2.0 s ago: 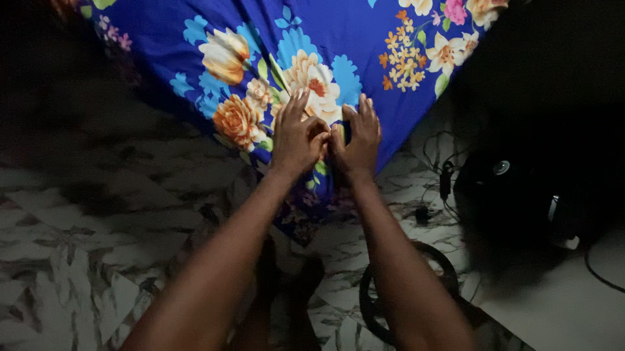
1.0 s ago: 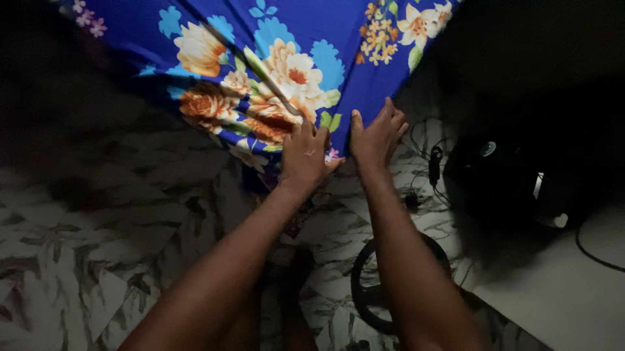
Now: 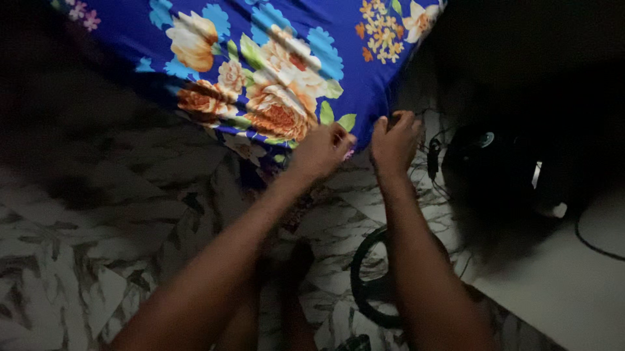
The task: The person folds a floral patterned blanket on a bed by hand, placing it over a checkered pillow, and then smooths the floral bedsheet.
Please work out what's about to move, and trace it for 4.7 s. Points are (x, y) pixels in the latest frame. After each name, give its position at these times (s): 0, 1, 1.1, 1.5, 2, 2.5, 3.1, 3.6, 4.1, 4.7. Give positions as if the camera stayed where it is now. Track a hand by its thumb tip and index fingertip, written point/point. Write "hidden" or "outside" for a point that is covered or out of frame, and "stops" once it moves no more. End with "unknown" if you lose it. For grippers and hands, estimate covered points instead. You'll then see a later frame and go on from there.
blue floral bedsheet: (273, 63) (267, 42) (264, 36) (266, 19) (262, 7) outside stops
left hand: (349, 138)/(339, 137) (242, 131)/(233, 111) (239, 130)/(230, 112) (214, 94)/(206, 80) (131, 39)/outside outside outside outside outside outside
right hand: (380, 118)/(390, 118) (255, 132)/(261, 125) (252, 131)/(258, 124) (231, 104)/(239, 90) (158, 57)/(167, 20) outside outside outside outside outside

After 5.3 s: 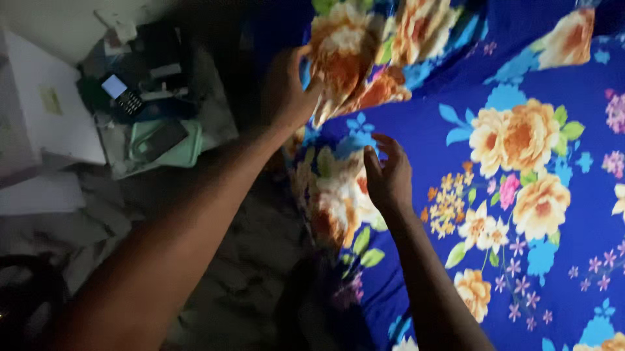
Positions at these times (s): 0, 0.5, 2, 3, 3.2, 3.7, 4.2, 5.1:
blue floral pillow: (420, 44) (439, 60) outside outside stops
left hand: (319, 77)/(304, 47) (335, 83)/(321, 84) outside outside outside outside/(585, 58) unknown
right hand: (366, 148)/(374, 136) (388, 122)/(392, 131) (266, 23)/(270, 18) (427, 89)/(430, 81) (472, 171)/(467, 154) outside outside unknown

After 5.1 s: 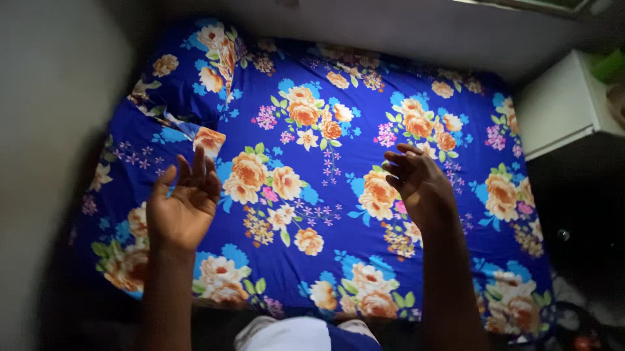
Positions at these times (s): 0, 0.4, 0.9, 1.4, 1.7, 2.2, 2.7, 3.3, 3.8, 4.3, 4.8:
left hand: (170, 166)/(179, 156) (233, 140)/(242, 129) (244, 118)/(253, 110) (239, 117)/(248, 110) (236, 119)/(245, 111) (243, 112)/(254, 103) (315, 94)/(306, 76) (322, 103)/(319, 83) (323, 108)/(320, 87) (322, 111)/(319, 93) (322, 113)/(320, 94)
right hand: (415, 154)/(401, 146) (473, 133)/(459, 126) (489, 130)/(474, 121) (477, 132)/(463, 123) (474, 129)/(459, 121) (472, 125)/(457, 117) (441, 101)/(426, 91) (427, 109)/(412, 99) (427, 110)/(411, 103) (420, 116)/(408, 108) (419, 118)/(405, 110)

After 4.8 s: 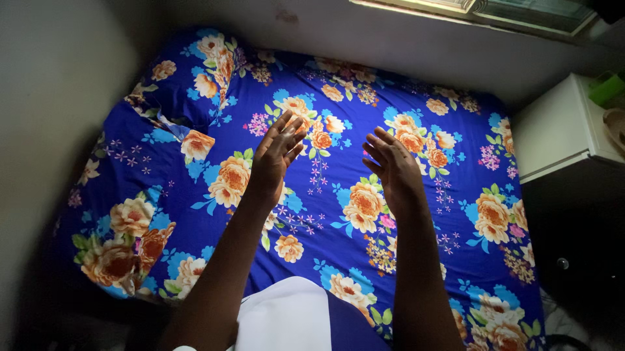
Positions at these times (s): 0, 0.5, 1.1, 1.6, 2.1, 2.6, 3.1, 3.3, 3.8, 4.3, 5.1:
left hand: (288, 131)/(291, 112) (289, 132)/(293, 114) (291, 134)/(295, 116) (292, 134)/(297, 117) (293, 135)/(299, 119) (293, 136)/(300, 121) (294, 137)/(300, 122) (293, 138)/(300, 123) (293, 138)/(300, 124) (292, 139)/(301, 126) (276, 135)/(285, 140)
right hand: (385, 142)/(377, 131) (383, 142)/(374, 133) (383, 144)/(372, 135) (381, 144)/(371, 135) (380, 144)/(369, 136) (380, 146)/(368, 138) (380, 146)/(368, 139) (379, 147)/(368, 139) (379, 147)/(367, 140) (378, 147)/(366, 141) (393, 145)/(385, 154)

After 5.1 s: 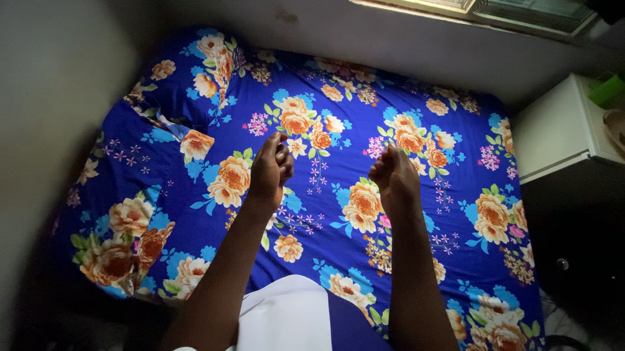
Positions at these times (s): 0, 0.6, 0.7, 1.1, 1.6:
left hand: (276, 136)/(285, 141) (256, 134)/(258, 155) stops
right hand: (393, 146)/(385, 156) (416, 149)/(414, 170) (415, 149)/(413, 171) (413, 151)/(411, 172) (409, 152)/(407, 173)

